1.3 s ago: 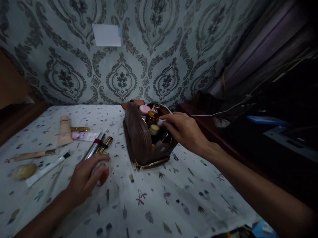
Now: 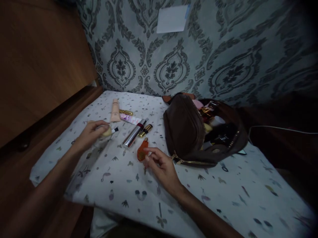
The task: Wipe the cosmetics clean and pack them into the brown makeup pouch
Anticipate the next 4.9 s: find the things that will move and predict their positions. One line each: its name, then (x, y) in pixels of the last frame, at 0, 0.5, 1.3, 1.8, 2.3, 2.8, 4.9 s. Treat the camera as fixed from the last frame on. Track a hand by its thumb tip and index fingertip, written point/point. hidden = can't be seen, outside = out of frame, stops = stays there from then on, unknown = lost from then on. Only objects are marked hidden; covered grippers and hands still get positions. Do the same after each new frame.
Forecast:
white wipe: (116, 135) (149, 152) (148, 154) (146, 162) (148, 163) (148, 156) (130, 135)
small round yellow jar: (106, 131) (158, 151) (154, 155) (154, 158) (156, 159) (231, 122) (219, 121)
left hand: (110, 126)/(110, 129) (161, 140)/(158, 147) (150, 145)/(156, 140) (152, 142)/(155, 146) (151, 149)/(155, 147) (147, 143)/(151, 145) (128, 119)/(134, 124)
right hand: (146, 156)/(142, 152) (152, 156)/(155, 143) (150, 163)/(153, 150) (149, 169)/(154, 153) (151, 168)/(154, 153) (230, 128)/(235, 117) (143, 157)/(143, 150)

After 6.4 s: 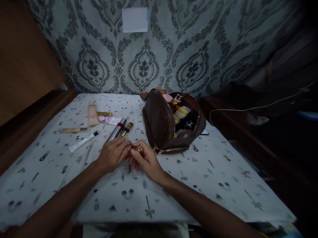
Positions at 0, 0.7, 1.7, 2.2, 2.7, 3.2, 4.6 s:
white wipe: hidden hidden hidden hidden hidden (138, 140) (125, 148)
orange teardrop bottle: (135, 149) (127, 155) (126, 157) (139, 152) (135, 153) (140, 147) (136, 148)
left hand: (130, 146)/(132, 147) (122, 135)/(126, 145) (126, 135)/(128, 146) (136, 154)/(136, 145) (132, 143)/(134, 144) (136, 155)/(142, 141) (136, 156)/(133, 137)
right hand: (132, 150)/(132, 150) (125, 157)/(128, 149) (133, 157)/(128, 153) (134, 152)/(141, 157) (134, 154)/(134, 157) (142, 139)/(142, 145) (145, 140)/(143, 144)

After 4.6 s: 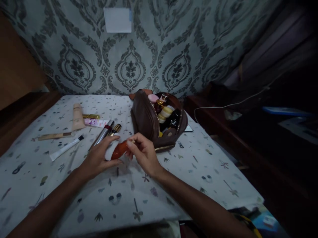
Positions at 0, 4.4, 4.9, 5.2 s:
white wipe: (111, 151) (119, 152) stops
left hand: (122, 158)/(119, 138) (123, 151)/(121, 147) stops

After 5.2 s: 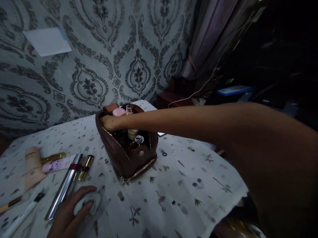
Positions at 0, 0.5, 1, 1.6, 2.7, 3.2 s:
white wipe: (88, 202) (74, 189) (120, 131) (122, 131) stops
brown makeup pouch: (128, 144) (128, 144) (131, 145) (132, 145) (136, 143) (135, 142)
left hand: (91, 199)/(94, 190) (86, 182)/(89, 174) (126, 139)/(125, 131) (121, 135)/(125, 132) (127, 133)/(131, 129) (130, 132)/(131, 128)

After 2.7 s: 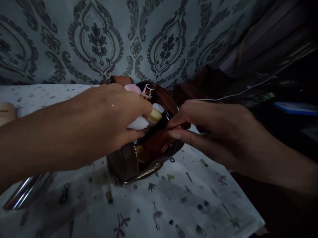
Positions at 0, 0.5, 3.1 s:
orange teardrop bottle: (158, 141) (152, 143) hidden
left hand: (143, 128)/(149, 122) (150, 128)/(149, 119) (144, 125)/(139, 126)
right hand: (168, 134)/(165, 136) (165, 134)/(161, 138) (147, 146)/(152, 157)

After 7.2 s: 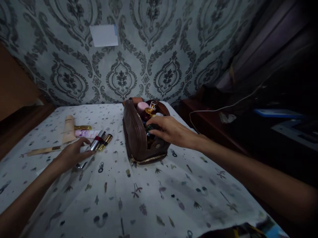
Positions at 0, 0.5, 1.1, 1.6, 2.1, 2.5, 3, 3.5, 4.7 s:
white wipe: (84, 149) (111, 137) (158, 127) (155, 126) (155, 126) (158, 127) (159, 125) (158, 125) (157, 124)
orange teardrop bottle: hidden hidden hidden (156, 140) (163, 131) (162, 136) hidden hidden hidden
left hand: (96, 149)/(90, 145) (120, 134)/(121, 130) (152, 131)/(152, 129) (150, 126)/(150, 127) (152, 124)/(152, 123) (154, 130)/(154, 130) (157, 130)/(155, 127) (156, 129)/(157, 124) (155, 128)/(158, 124)
right hand: (151, 130)/(146, 127) (154, 135)/(148, 120) (161, 142)/(161, 150) (158, 138)/(157, 142) (168, 123)/(169, 130) (165, 130)/(165, 133) (165, 128)/(165, 131) stops

